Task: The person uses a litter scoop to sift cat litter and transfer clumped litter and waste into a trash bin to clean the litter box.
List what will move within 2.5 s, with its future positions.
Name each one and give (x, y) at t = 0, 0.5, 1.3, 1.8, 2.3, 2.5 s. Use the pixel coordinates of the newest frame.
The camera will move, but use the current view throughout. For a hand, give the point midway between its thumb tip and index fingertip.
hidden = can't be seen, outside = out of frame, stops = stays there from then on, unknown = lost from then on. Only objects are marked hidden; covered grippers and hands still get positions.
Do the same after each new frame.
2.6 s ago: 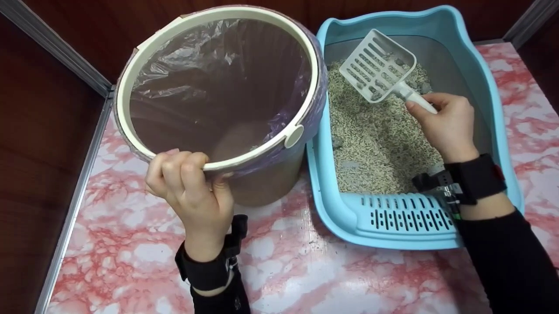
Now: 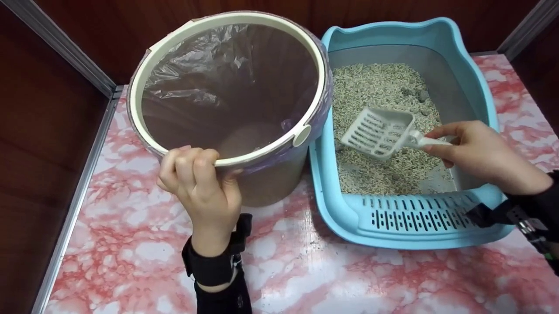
white slotted litter scoop: hidden (364, 156) (346, 122) (344, 109) (349, 107) (350, 101)

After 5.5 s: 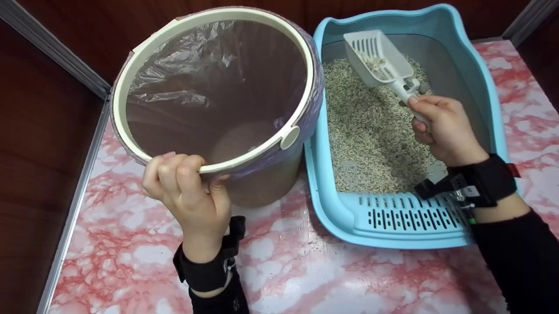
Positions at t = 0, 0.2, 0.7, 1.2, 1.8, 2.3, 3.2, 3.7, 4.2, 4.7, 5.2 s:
white slotted litter scoop: hidden (379, 66) (389, 58) (384, 63) (385, 62) (390, 60) (393, 56) (398, 59) (394, 57) (391, 61) (395, 53)

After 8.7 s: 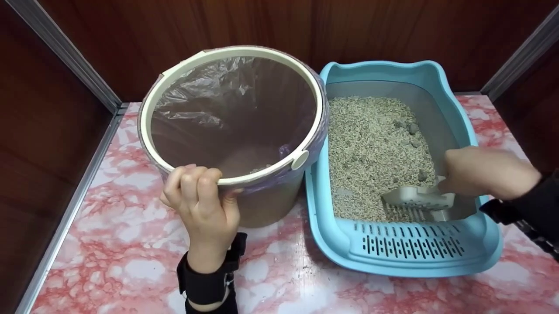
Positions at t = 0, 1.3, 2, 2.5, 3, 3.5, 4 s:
white slotted litter scoop: hidden (400, 139) (407, 135) (407, 119) (409, 101) (411, 92) (401, 95)

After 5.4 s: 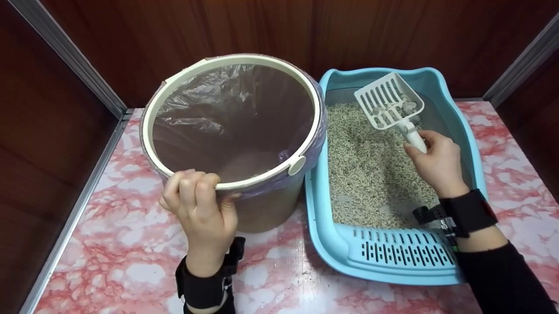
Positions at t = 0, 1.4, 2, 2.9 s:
white slotted litter scoop: (392, 105) (395, 111) (393, 113) (324, 57)
right hand: (414, 135) (410, 142) (414, 141) (376, 100)

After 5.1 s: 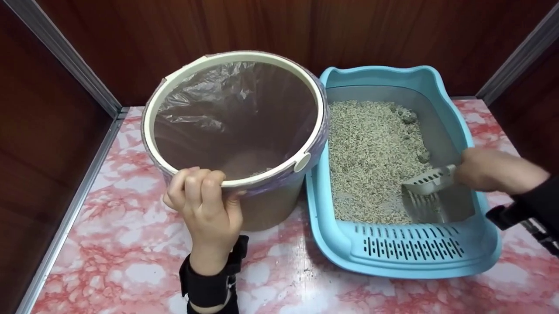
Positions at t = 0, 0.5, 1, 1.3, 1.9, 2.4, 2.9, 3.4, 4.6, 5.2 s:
white slotted litter scoop: hidden hidden (401, 141) (405, 136) (406, 137) (397, 119) (387, 106) (391, 105) (384, 105) (390, 104)

